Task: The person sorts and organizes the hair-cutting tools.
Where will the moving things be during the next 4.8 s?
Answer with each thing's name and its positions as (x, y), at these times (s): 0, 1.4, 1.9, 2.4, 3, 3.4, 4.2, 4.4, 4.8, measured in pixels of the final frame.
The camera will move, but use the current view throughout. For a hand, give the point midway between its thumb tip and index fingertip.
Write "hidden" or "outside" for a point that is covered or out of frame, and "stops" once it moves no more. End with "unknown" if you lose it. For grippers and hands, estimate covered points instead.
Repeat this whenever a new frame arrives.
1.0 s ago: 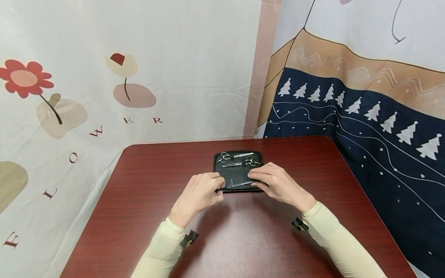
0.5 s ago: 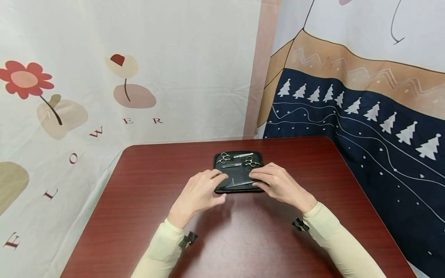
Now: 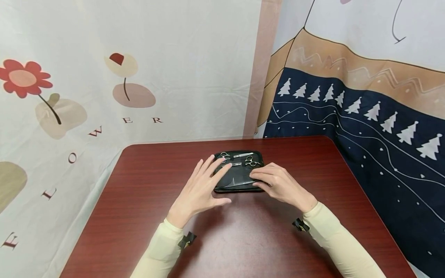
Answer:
left hand: (224, 184) (221, 177) (219, 175) (216, 175) (211, 176) (212, 176) (210, 176) (209, 177) (203, 177)

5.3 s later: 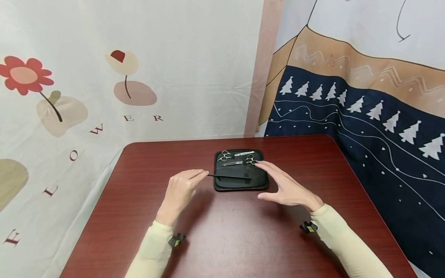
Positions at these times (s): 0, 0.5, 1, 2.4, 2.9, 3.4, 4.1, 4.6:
black tail comb: (226, 177) (217, 174) (213, 174) (215, 178) (217, 180) (217, 180) (221, 181) (224, 181)
left hand: (194, 176) (185, 174) (183, 175) (186, 178) (191, 180) (194, 182) (196, 183) (199, 184)

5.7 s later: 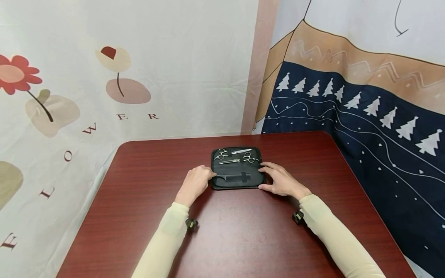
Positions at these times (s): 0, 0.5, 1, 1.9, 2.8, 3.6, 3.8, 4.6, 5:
black tail comb: (227, 178) (231, 178) (235, 177) stops
left hand: (206, 177) (210, 176) (214, 176) (222, 177) (213, 162) (211, 153) (213, 153) (212, 151) (209, 148)

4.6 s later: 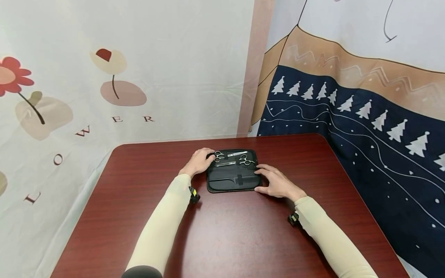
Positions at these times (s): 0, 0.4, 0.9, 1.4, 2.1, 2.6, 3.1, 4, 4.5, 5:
left hand: (208, 153) (205, 151) (205, 150) (204, 150) (204, 157) (205, 164) (205, 173) (206, 187) (206, 190) (214, 180)

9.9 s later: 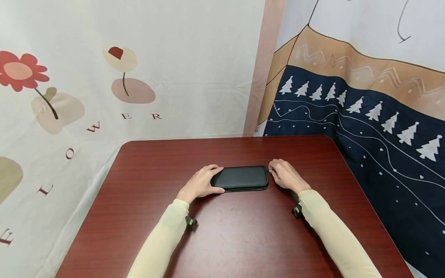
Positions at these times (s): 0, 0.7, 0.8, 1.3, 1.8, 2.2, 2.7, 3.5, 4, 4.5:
right hand: (264, 172) (268, 181) (269, 183) (266, 189) (261, 194) (256, 195) (245, 195) (232, 195) (232, 198) (231, 199)

